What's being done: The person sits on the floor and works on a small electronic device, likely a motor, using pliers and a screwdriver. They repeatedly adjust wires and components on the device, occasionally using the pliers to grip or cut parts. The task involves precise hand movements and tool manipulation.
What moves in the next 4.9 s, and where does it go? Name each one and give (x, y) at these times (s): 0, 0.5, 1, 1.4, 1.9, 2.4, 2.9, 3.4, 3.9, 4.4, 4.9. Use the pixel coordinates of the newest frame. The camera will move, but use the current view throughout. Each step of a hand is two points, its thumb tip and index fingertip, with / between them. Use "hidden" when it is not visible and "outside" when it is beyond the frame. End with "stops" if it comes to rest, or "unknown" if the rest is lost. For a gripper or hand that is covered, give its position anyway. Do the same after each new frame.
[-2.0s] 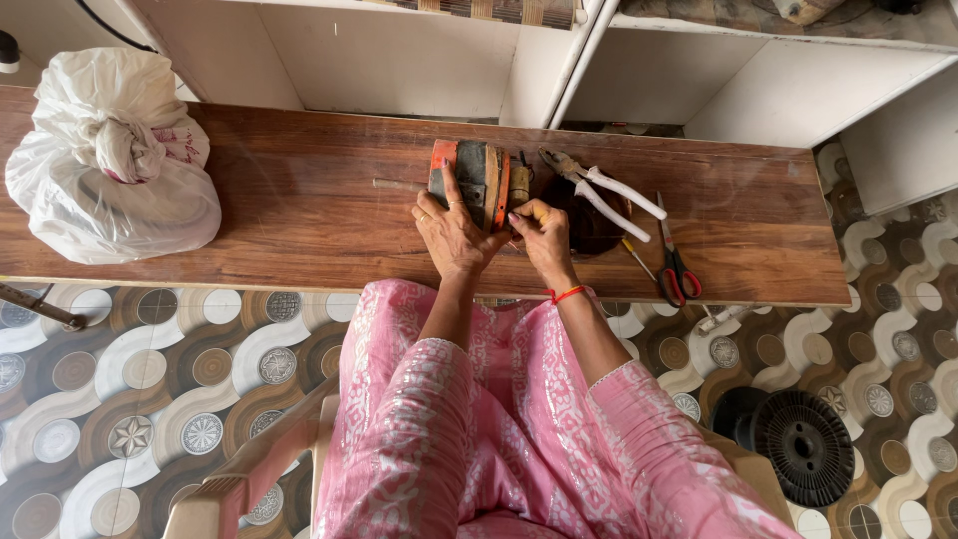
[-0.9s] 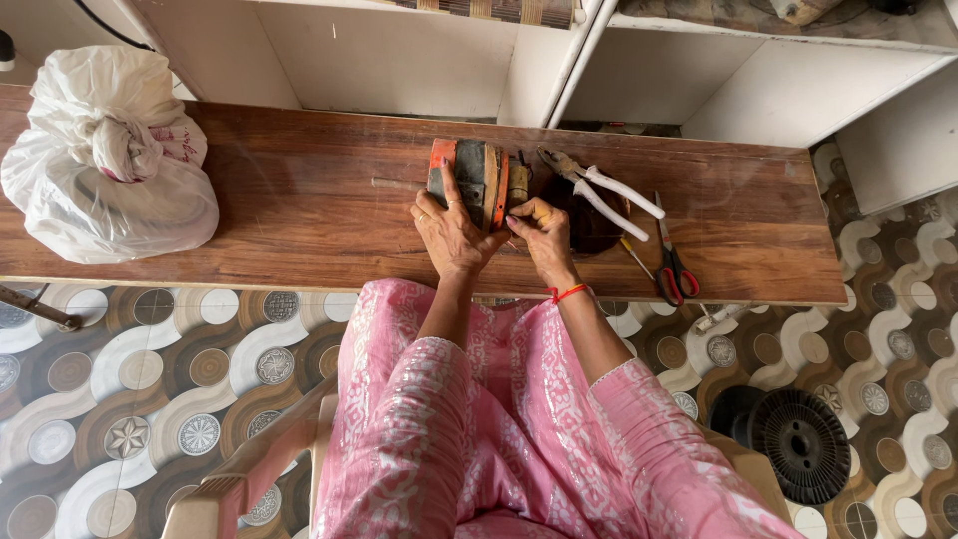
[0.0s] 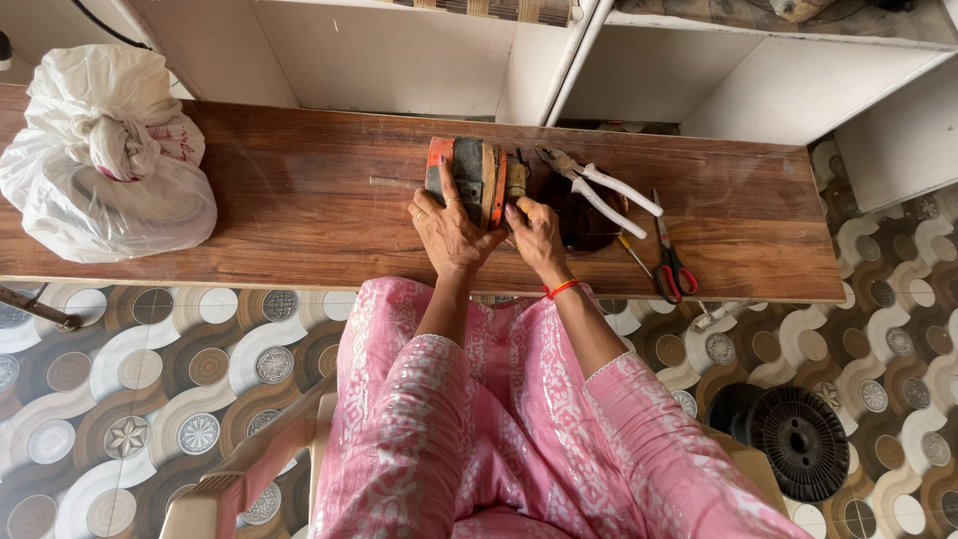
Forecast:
left hand: (504, 230)/(433, 158) (506, 226)/(430, 156) (504, 230)/(410, 171) stops

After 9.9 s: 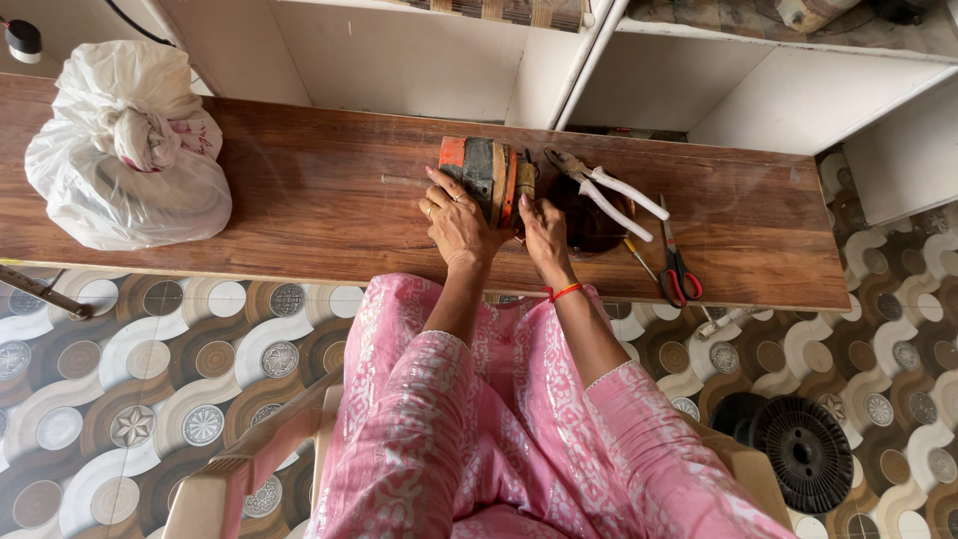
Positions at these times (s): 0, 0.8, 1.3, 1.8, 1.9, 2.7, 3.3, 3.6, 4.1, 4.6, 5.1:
right hand: (524, 197)/(525, 220) (524, 195)/(521, 224) (533, 193)/(525, 218) (550, 197)/(527, 215) (552, 196)/(522, 221) (570, 201)/(523, 225) (570, 202)/(530, 222) (552, 199)/(526, 218) (517, 202)/(521, 219) stops

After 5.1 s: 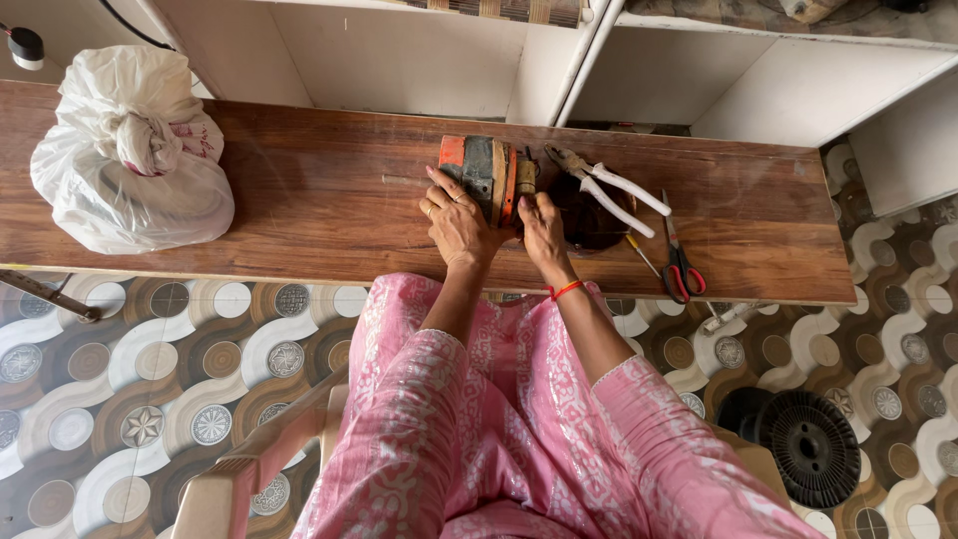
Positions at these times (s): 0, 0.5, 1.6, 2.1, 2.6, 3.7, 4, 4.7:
right hand: (520, 196)/(526, 212) (517, 206)/(520, 209) (516, 205)/(522, 207) (514, 209)/(520, 210) (514, 205)/(520, 208) (515, 204)/(523, 209) (513, 207)/(518, 206) (584, 204)/(609, 163)

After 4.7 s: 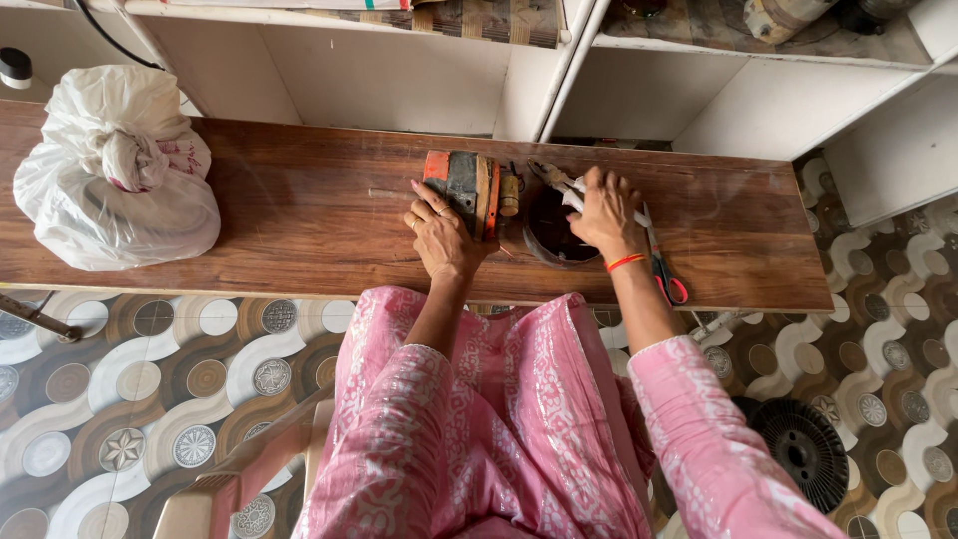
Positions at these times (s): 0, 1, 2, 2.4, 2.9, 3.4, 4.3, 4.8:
white-handled pliers: (576, 193) (568, 222) (559, 230) stops
right hand: (572, 218)/(594, 178) (619, 240)/(609, 215) (594, 239)/(592, 222) (596, 238)/(600, 230) (612, 249)/(592, 235) (600, 235)/(604, 220) stops

